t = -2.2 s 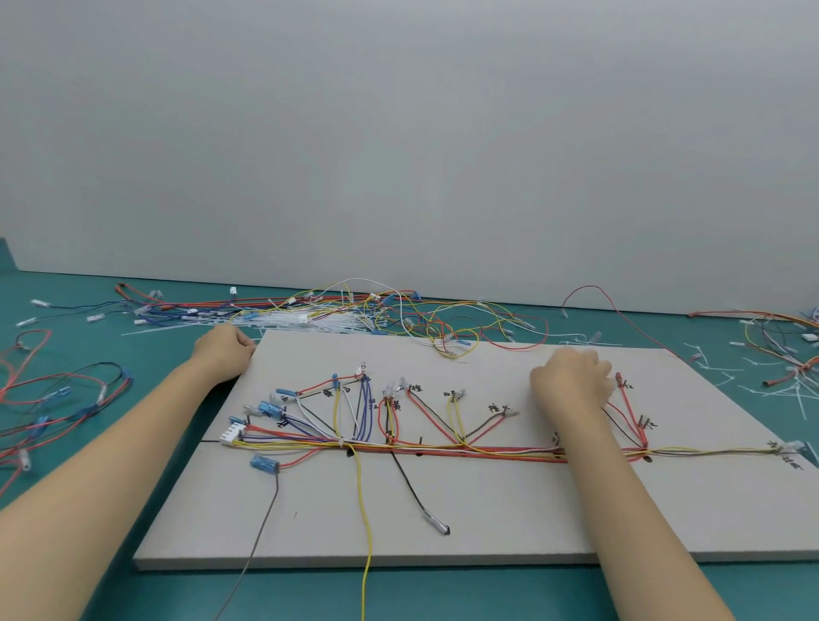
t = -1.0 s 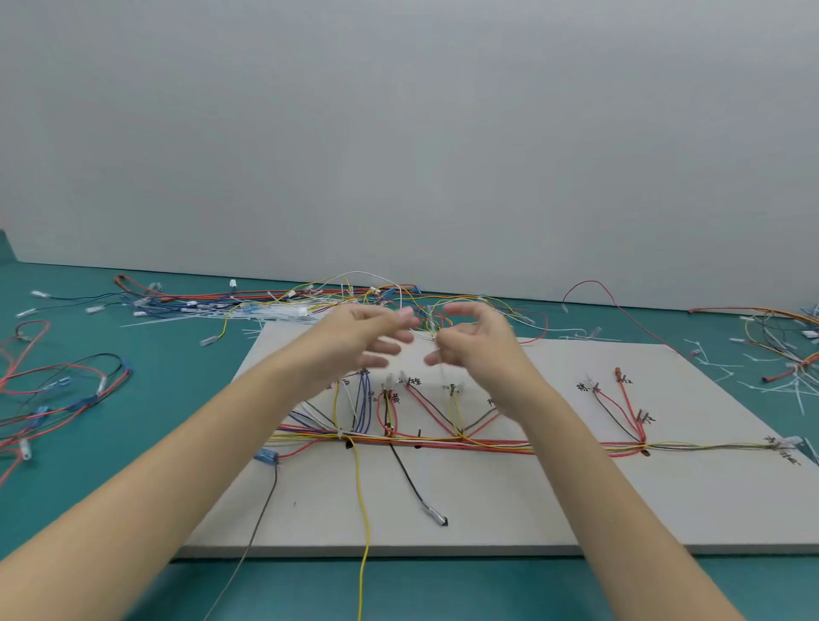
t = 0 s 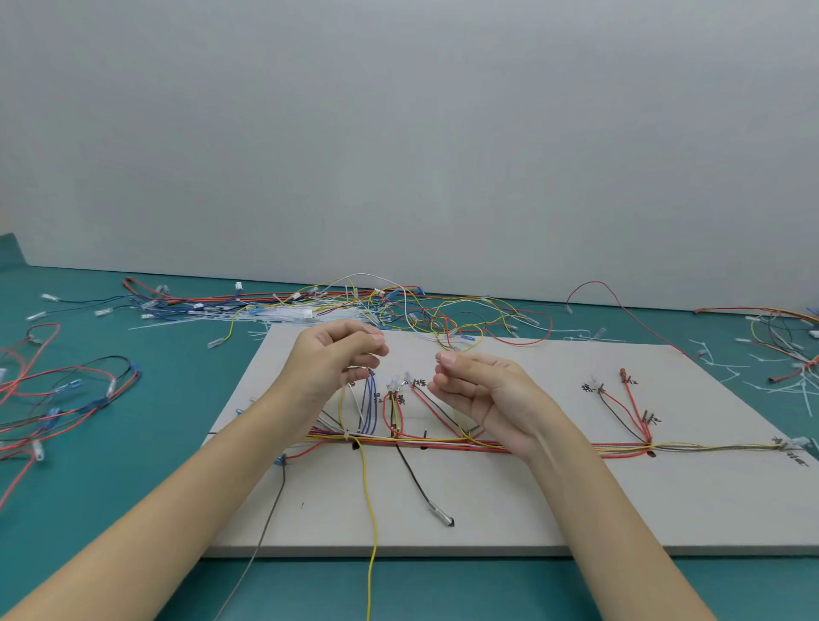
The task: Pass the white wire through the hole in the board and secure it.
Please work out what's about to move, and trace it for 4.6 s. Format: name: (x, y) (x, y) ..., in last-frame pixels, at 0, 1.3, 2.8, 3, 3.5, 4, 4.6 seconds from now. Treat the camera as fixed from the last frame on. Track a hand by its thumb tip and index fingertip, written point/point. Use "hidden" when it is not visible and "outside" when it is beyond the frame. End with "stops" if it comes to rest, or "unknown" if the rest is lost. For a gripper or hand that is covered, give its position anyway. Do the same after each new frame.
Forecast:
white cable tie: (409, 352) (417, 405) (412, 416) (412, 416) (401, 418) (400, 413) (398, 410)
left hand: (381, 338)/(384, 341) (388, 425)/(388, 421) (364, 418)/(368, 410) (363, 416)/(369, 408) (366, 410)/(362, 417) (371, 396)/(389, 408) (379, 409)/(396, 412)
right hand: (439, 363)/(432, 363) (459, 397)/(456, 390) (443, 403)/(441, 396) (444, 400)/(440, 391) (422, 402)/(417, 389) (413, 394)/(421, 377) (406, 395)/(408, 389)

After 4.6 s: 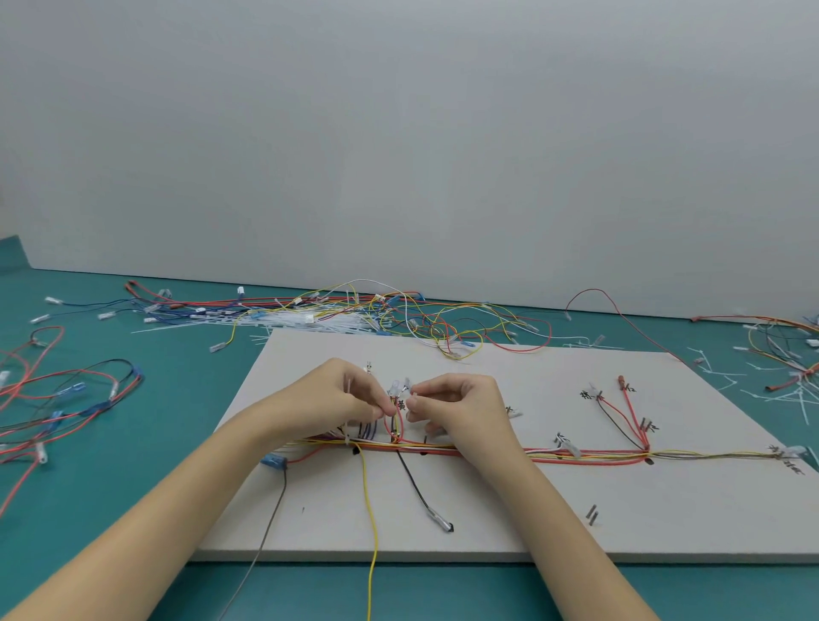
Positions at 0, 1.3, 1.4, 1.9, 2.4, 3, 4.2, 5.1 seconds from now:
left hand: (380, 413)/(397, 417) (367, 427)/(382, 420) (367, 428)/(379, 419) (369, 409)/(379, 409) (382, 417)/(394, 419) (378, 426)/(395, 431) (397, 354)/(384, 428) (371, 427)/(369, 432)
right hand: (407, 400)/(410, 395) (424, 394)/(429, 396) (421, 395)/(425, 397) (418, 401)/(420, 401) (407, 404)/(406, 403) (402, 417)/(404, 416) (411, 401)/(419, 404) (429, 396)/(436, 396)

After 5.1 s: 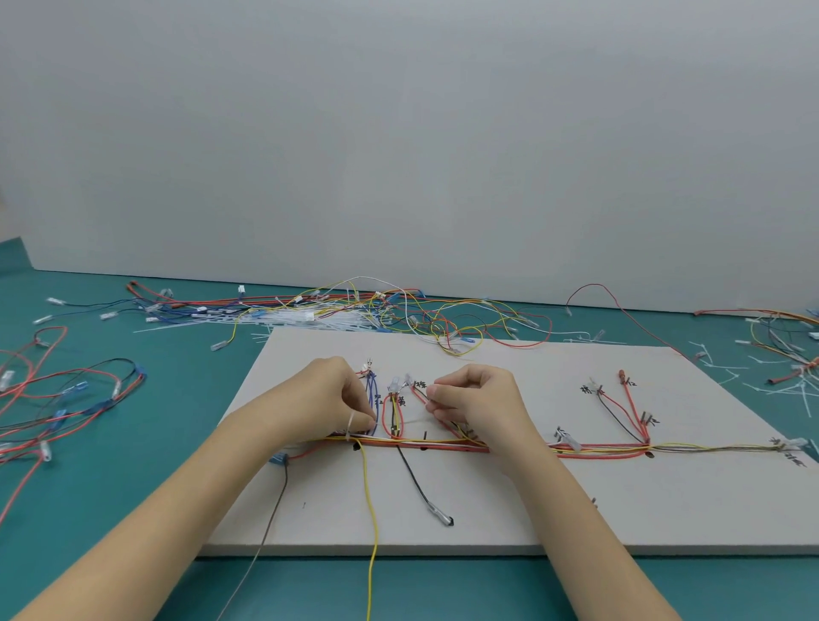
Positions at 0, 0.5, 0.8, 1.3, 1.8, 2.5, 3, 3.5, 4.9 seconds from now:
white cable tie: (407, 416) (401, 412) (395, 409) (396, 410) (401, 409) (395, 403) (397, 404) (397, 403) (406, 410)
left hand: (372, 423)/(370, 428) (365, 408)/(360, 418) (378, 395)/(376, 407) (396, 392)/(398, 402) (399, 402)/(403, 404) (399, 394)/(397, 397) (397, 388)/(393, 389) (397, 390)/(392, 391) (402, 412)/(404, 413)
right hand: (429, 392)/(436, 392) (422, 388)/(425, 387) (405, 393)/(409, 396) (397, 407)/(397, 406) (406, 410)/(404, 406) (403, 409)/(401, 409) (404, 406)/(403, 406) (405, 404)/(405, 404) (408, 413)/(403, 401)

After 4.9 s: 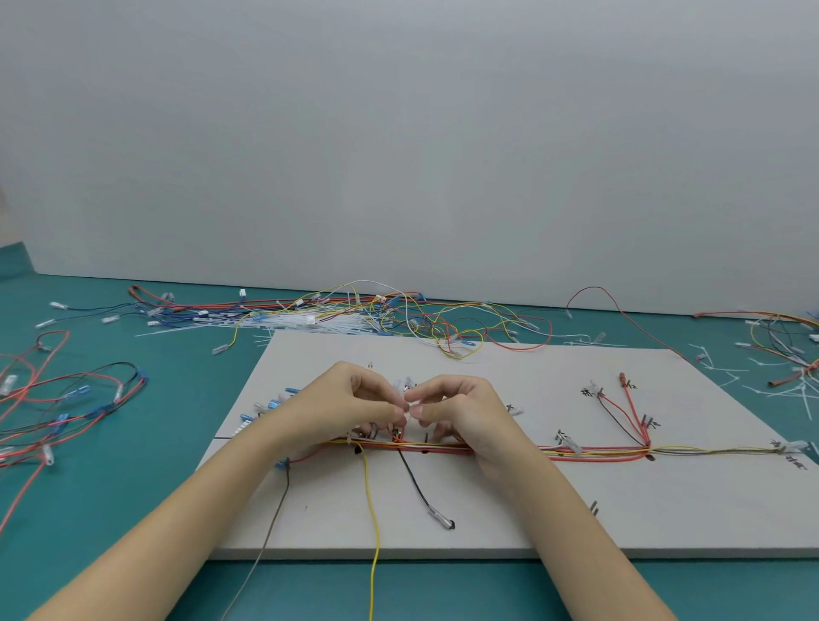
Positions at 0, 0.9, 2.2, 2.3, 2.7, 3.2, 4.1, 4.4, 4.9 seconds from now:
left hand: (403, 415)/(405, 417) (408, 415)/(409, 414) (406, 416)/(407, 418) (404, 418)/(408, 417) (405, 414)/(398, 427) (400, 412)/(396, 428) (393, 433)/(401, 429) (392, 435)/(397, 429) (400, 422)/(397, 428)
right hand: (409, 417)/(404, 404) (409, 401)/(414, 420) (418, 395)/(424, 410) (416, 392)/(420, 412) (402, 391)/(404, 410) (408, 385)/(409, 403) (401, 393)/(402, 420) stops

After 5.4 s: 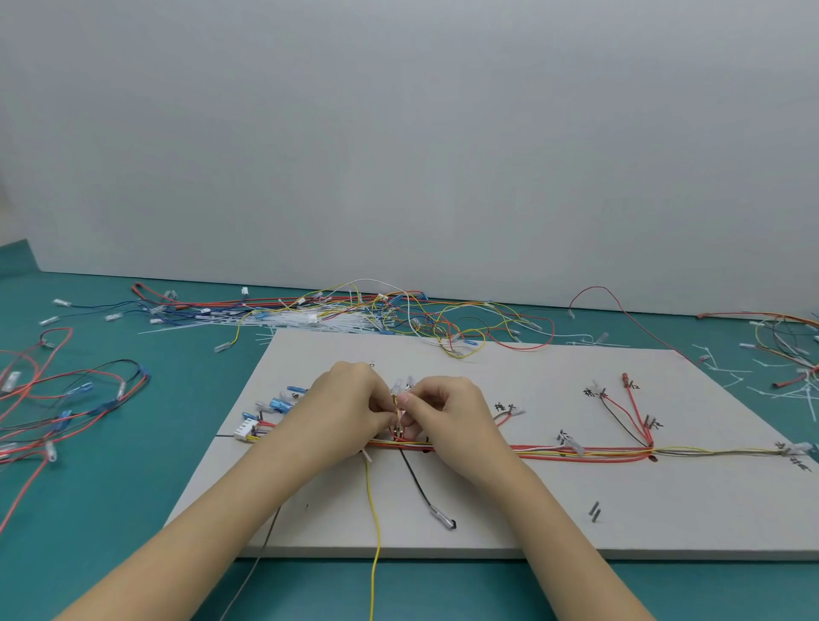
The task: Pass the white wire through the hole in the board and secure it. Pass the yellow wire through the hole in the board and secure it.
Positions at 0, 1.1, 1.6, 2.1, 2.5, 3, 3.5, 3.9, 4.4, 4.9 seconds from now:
left hand: (393, 411)/(395, 419) (394, 409)/(388, 421) (397, 401)/(377, 422) (394, 395)/(383, 414) (395, 403)/(397, 409) (394, 409)/(397, 413) (405, 368)/(376, 401) (290, 318)/(288, 335) (298, 322)/(281, 335) (296, 318)/(275, 353)
right hand: (404, 395)/(401, 414) (420, 374)/(427, 397) (413, 377)/(419, 400) (413, 378)/(411, 396) (412, 377)/(407, 392) (410, 376)/(407, 390) (443, 354)/(424, 384) (436, 364)/(419, 391) (432, 368)/(417, 394) (429, 370)/(415, 397)

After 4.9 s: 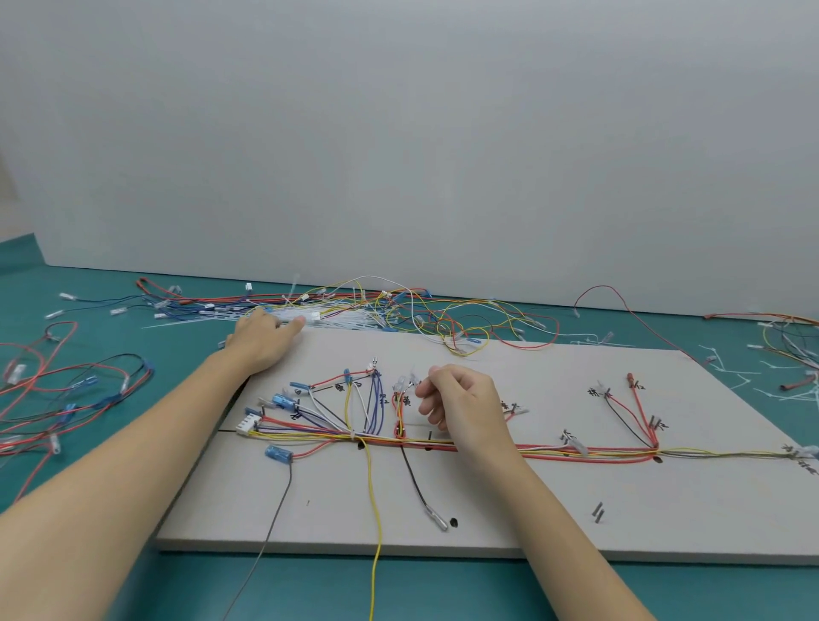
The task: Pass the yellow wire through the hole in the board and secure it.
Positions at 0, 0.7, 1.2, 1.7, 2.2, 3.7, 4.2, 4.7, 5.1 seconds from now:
white cable tie: (290, 294) (311, 283) (404, 397) (422, 427) (432, 432) (403, 431) (438, 381) (429, 384) (430, 388)
left hand: (299, 314)/(278, 349) (305, 306)/(304, 301) (392, 406)/(394, 399) (420, 435)/(413, 432) (414, 420)/(402, 424) (373, 416)/(367, 421) (393, 398)/(389, 408) (430, 413)/(437, 420) (417, 418)/(418, 427)
right hand: (432, 368)/(418, 395) (436, 368)/(421, 392) (424, 356)/(412, 356) (488, 374)/(465, 367) (458, 428)/(488, 429) (436, 421)/(455, 425) (447, 342)/(422, 365) (425, 350)/(390, 361) (435, 349)/(416, 351)

